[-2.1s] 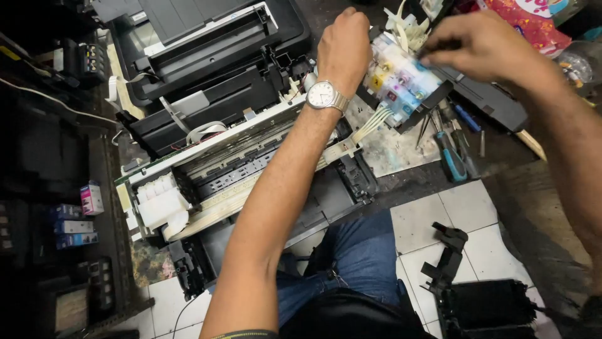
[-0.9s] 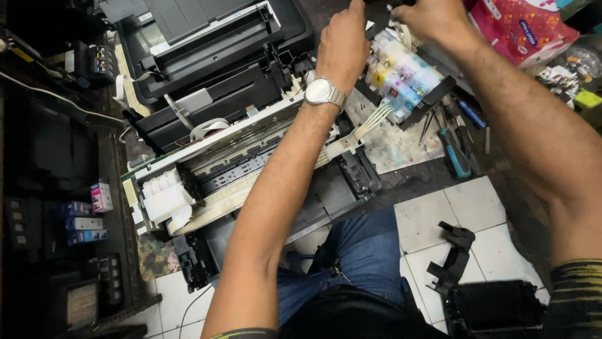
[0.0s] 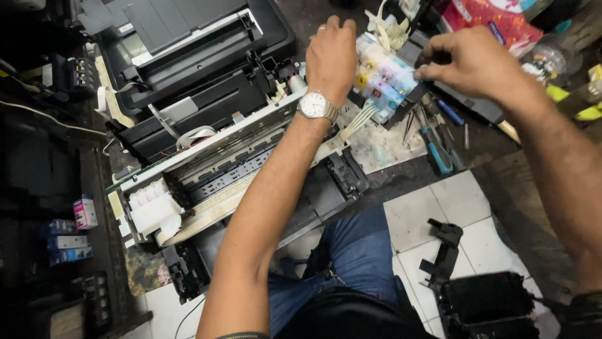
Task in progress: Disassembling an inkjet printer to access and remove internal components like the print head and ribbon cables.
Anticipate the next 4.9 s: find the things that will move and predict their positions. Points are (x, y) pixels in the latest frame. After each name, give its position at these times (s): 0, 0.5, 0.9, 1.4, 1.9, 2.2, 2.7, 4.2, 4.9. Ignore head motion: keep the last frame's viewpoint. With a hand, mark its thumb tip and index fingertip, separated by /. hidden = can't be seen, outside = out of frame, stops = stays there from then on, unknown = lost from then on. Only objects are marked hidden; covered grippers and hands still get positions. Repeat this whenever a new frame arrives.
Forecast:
multicolour ink tank unit: (386, 78) (386, 78) (386, 78) (386, 78) (386, 78) (386, 78) (386, 78) (393, 66) (395, 71)
small blue ink plug: hidden hidden (413, 70) (403, 36) (368, 52) (368, 58) (343, 44) hidden hidden
left hand: (341, 41)/(347, 37) (340, 44)/(345, 51) (334, 47)/(345, 55) (328, 40)/(354, 32) (368, 55)/(370, 39) (368, 55)/(361, 37) (347, 51)/(344, 34) (352, 49)/(356, 40) (350, 60)/(369, 47)
right hand: (419, 78)/(423, 65) (405, 68)/(409, 56) (414, 75)/(414, 63) (405, 39)/(414, 24) (371, 52)/(373, 43) (369, 59)/(372, 48) (399, 49)/(390, 34) (405, 96)/(417, 44) (402, 100)/(413, 45)

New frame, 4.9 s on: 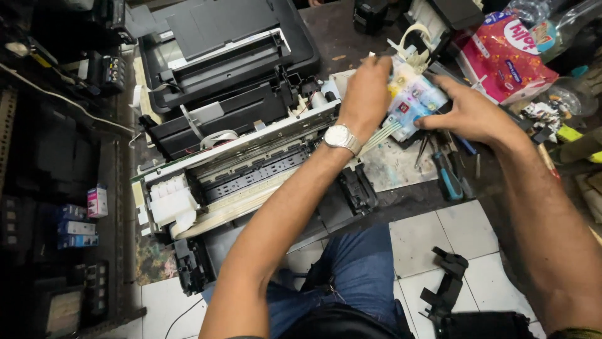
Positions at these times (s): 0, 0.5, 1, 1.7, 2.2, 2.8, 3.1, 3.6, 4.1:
multicolour ink tank unit: (414, 99) (411, 96) (412, 94) (418, 97) (414, 95) (409, 92) (406, 84) (408, 85) (402, 105)
left hand: (372, 85)/(391, 75) (375, 101)/(382, 102) (379, 101)/(383, 101) (405, 103)/(403, 99) (401, 104)/(398, 103) (384, 105)/(395, 112) (405, 117)/(412, 115) (393, 106)/(407, 112) (409, 67)/(401, 55)
right hand: (419, 127)/(434, 77) (423, 124)/(438, 77) (424, 122)/(437, 78) (419, 126)/(429, 81) (419, 126)/(438, 77) (422, 116)/(432, 79) (424, 109)/(428, 80) (419, 111)/(427, 76) (408, 117)/(440, 67)

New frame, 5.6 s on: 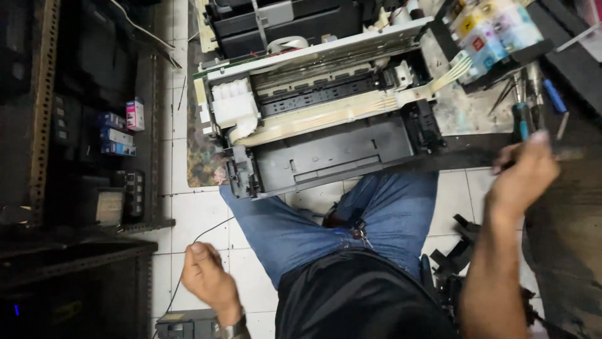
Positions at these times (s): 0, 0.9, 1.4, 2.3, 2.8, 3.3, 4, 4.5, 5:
opened inkjet printer chassis: (315, 102) (315, 102) (319, 86) (318, 83) stops
metal tweezers: (502, 95) (502, 95) (502, 95) (513, 89) (520, 84) (439, 74) (435, 77) (436, 72) (483, 89)
left hand: (195, 243)/(218, 251) (252, 163)/(222, 149) (249, 170)/(222, 154) (251, 162)/(231, 147) (251, 162)/(231, 147) (254, 160)/(234, 147) (253, 160)/(236, 148) stops
right hand: (543, 135)/(507, 151) (457, 116)/(456, 105) (494, 114)/(485, 119) unknown

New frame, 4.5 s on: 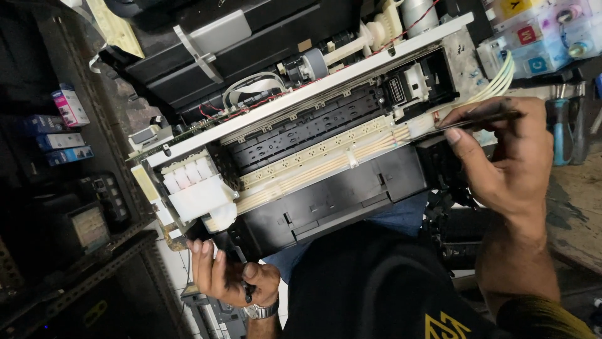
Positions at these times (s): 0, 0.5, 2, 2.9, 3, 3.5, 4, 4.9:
metal tweezers: (468, 123) (523, 122) (454, 115) (552, 122) (564, 132) (554, 110) (542, 116) (514, 127)
left hand: (245, 269)/(221, 253) (244, 269)/(222, 252) (246, 271)/(223, 253) (245, 271)/(222, 254) (245, 272)/(221, 254) outside/(215, 303) (167, 306)/(159, 288) (296, 172)/(303, 124)
right hand: (449, 129)/(477, 112) (544, 126)/(531, 119) (438, 113)/(465, 91) (555, 133)/(561, 113) (566, 138)/(567, 120) (521, 119)/(567, 95) (514, 70)/(518, 83) (494, 52)/(511, 6)

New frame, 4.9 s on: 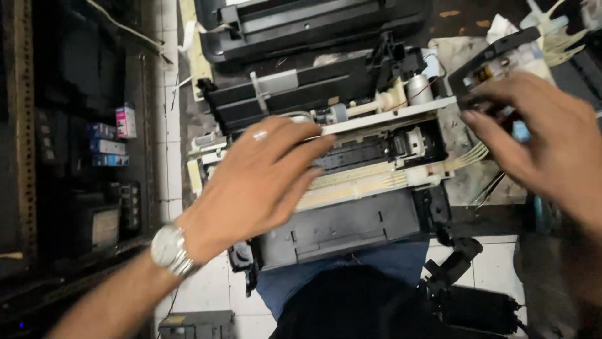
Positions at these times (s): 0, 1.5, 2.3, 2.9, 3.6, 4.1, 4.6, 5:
opened inkjet printer chassis: (334, 160) (318, 173) stops
left hand: (318, 173)/(329, 142) (231, 265)/(220, 258) (192, 279)/(209, 280) (191, 259)/(194, 259) stops
right hand: (468, 122)/(479, 95) (434, 256)/(449, 231) (463, 78)/(480, 68) (437, 65)/(441, 55) (440, 65)/(446, 59) (446, 71)/(442, 57) (440, 80)/(432, 68) (437, 68)/(429, 53)

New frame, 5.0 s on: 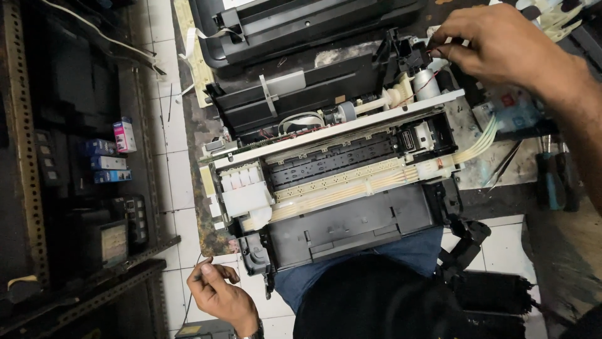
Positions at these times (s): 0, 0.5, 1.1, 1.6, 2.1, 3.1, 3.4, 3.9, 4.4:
left hand: (205, 268)/(211, 264) (202, 271)/(208, 268) (185, 306)/(147, 309) (198, 307)/(171, 304) (173, 295)/(185, 300) (376, 276)/(383, 248) (358, 251)/(374, 239) (366, 246)/(383, 238) (369, 271)/(384, 245)
right hand: (442, 54)/(432, 40) (451, 62)/(439, 48) (452, 64)/(446, 50) (441, 52)/(449, 49) (440, 63)/(443, 65) (442, 87)/(444, 59) (440, 93)/(444, 58) (464, 60)/(452, 58) (464, 90)/(455, 90)

